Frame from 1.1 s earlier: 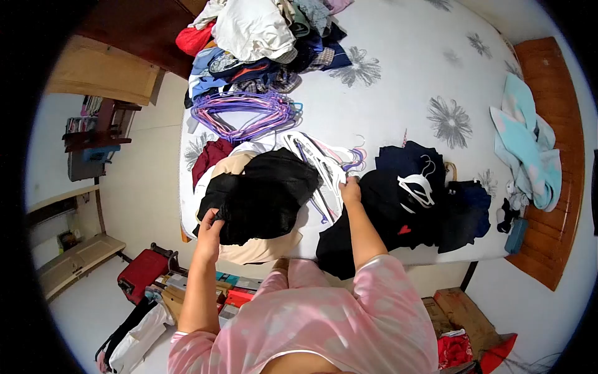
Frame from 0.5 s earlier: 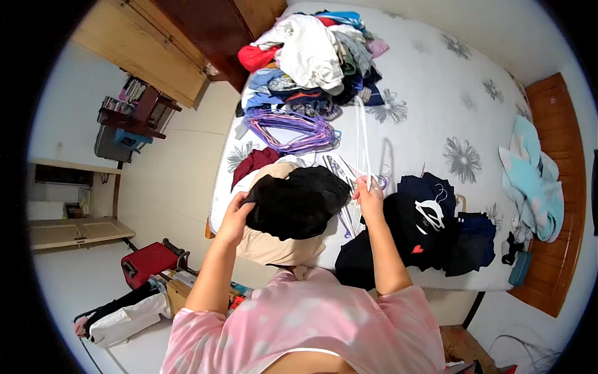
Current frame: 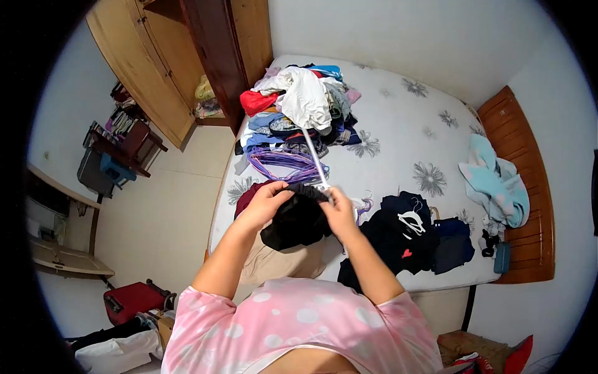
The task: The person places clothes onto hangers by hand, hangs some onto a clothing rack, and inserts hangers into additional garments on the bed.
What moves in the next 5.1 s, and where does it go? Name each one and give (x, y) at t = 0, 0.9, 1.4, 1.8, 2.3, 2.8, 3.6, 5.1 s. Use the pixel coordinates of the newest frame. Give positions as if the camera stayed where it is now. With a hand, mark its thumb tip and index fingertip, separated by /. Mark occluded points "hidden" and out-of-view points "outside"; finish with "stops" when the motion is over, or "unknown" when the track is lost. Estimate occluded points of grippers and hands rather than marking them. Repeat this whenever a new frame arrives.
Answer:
black garment: (297, 219) (262, 217) (288, 242) (299, 245) (297, 240) (291, 223) (270, 211) (285, 236)
white plastic hanger: (320, 172) (315, 230) (319, 228) (332, 230) (341, 234) (344, 191) (287, 152) (313, 195)
left hand: (292, 194)/(296, 192) (236, 160)/(252, 163) (293, 211)/(303, 203) (298, 225)/(312, 215) (316, 226)/(315, 213) (301, 186)/(282, 178) (235, 156)/(221, 151) (246, 188)/(244, 170)
right hand: (319, 201)/(322, 196) (336, 245)/(336, 240) (324, 229)/(324, 220) (335, 234)/(335, 225) (342, 231)/(343, 232) (335, 223)/(345, 209) (355, 240)/(350, 235) (373, 212)/(393, 197)

